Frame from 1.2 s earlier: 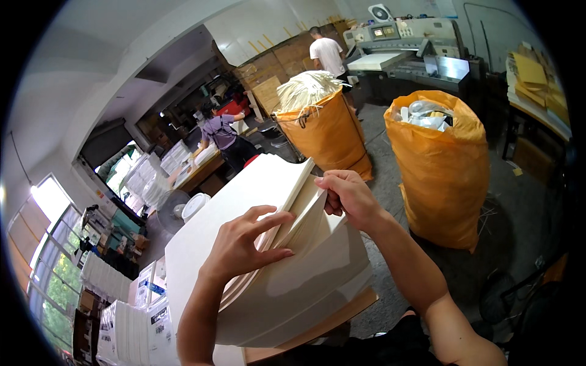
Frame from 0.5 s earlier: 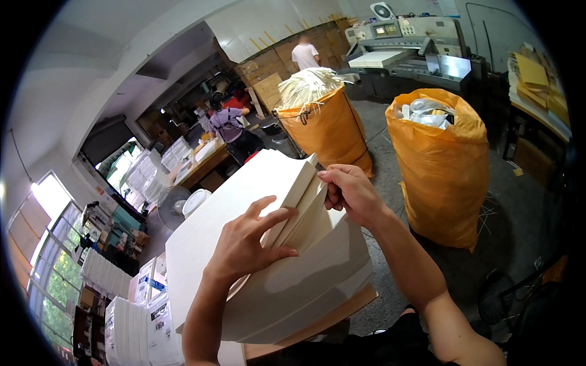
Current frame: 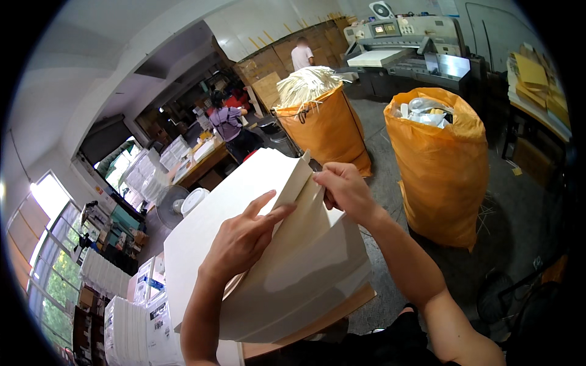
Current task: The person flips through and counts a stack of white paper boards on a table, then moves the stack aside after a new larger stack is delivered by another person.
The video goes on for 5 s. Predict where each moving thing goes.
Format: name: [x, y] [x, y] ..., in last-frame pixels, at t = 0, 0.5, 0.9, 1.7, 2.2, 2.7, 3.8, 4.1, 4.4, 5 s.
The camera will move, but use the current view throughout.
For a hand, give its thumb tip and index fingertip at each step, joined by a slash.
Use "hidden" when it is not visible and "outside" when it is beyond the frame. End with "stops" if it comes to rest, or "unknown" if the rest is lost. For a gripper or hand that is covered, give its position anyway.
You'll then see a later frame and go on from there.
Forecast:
left hand: [275, 227]/[291, 210] [276, 233]/[287, 211] [290, 247]/[293, 217] [295, 239]/[286, 191] [280, 222]/[298, 202] [298, 248]/[300, 215] [294, 246]/[295, 216] [281, 229]/[292, 211] [293, 244]/[296, 216] [289, 239]/[298, 215]
right hand: [314, 172]/[326, 188] [316, 179]/[326, 192] [322, 170]/[331, 186] [320, 241]/[316, 224] [316, 185]/[331, 196] [322, 177]/[330, 190] [322, 174]/[331, 189] [316, 181]/[329, 195] [321, 174]/[329, 188] [323, 174]/[329, 187]

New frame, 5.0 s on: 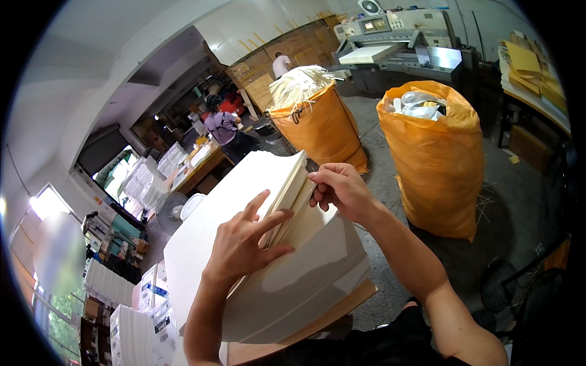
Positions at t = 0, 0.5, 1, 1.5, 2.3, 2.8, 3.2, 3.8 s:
batch of white paper boards: [232, 212] [230, 213] [216, 238] [219, 267] [196, 309] [165, 359] [234, 358] [214, 335]
left hand: [283, 238]/[290, 215] [289, 246]/[293, 213] [212, 295]/[192, 274] [227, 348]/[212, 346] [192, 350]/[189, 332] outside outside [236, 363]/[237, 358]
right hand: [313, 172]/[319, 185] [300, 244]/[307, 226] [290, 274]/[291, 236] [316, 266]/[308, 242] [259, 306]/[258, 244] outside/[183, 353] [261, 356]/[261, 349] [385, 295]/[385, 298]

